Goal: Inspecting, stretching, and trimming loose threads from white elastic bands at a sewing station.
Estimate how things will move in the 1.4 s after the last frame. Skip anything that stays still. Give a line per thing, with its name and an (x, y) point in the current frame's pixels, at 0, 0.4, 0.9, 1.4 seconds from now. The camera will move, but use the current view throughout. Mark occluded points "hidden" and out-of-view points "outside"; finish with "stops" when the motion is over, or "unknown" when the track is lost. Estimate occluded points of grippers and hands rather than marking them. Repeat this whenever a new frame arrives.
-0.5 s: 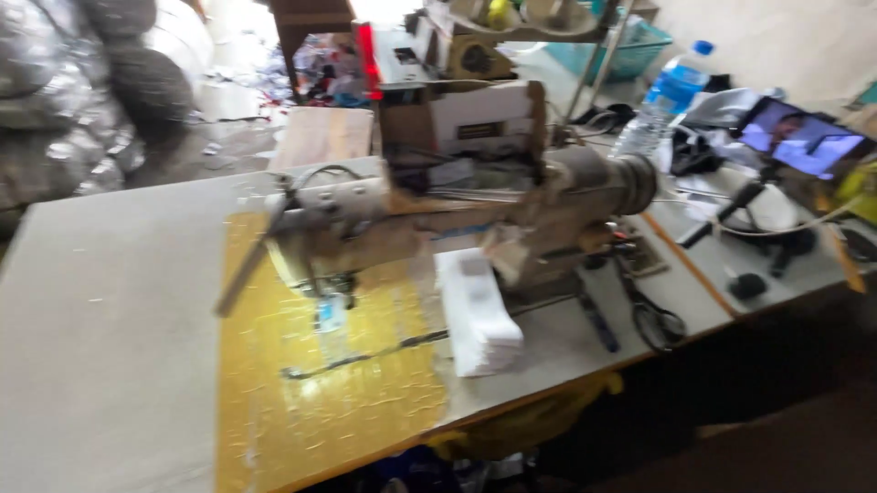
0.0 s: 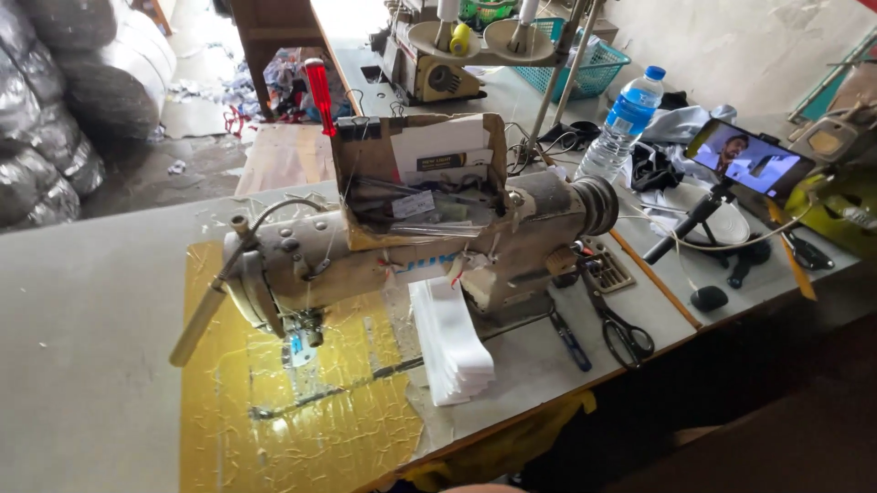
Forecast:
yellow shorts with white elastic waistband: hidden outside (71, 422) (65, 424)

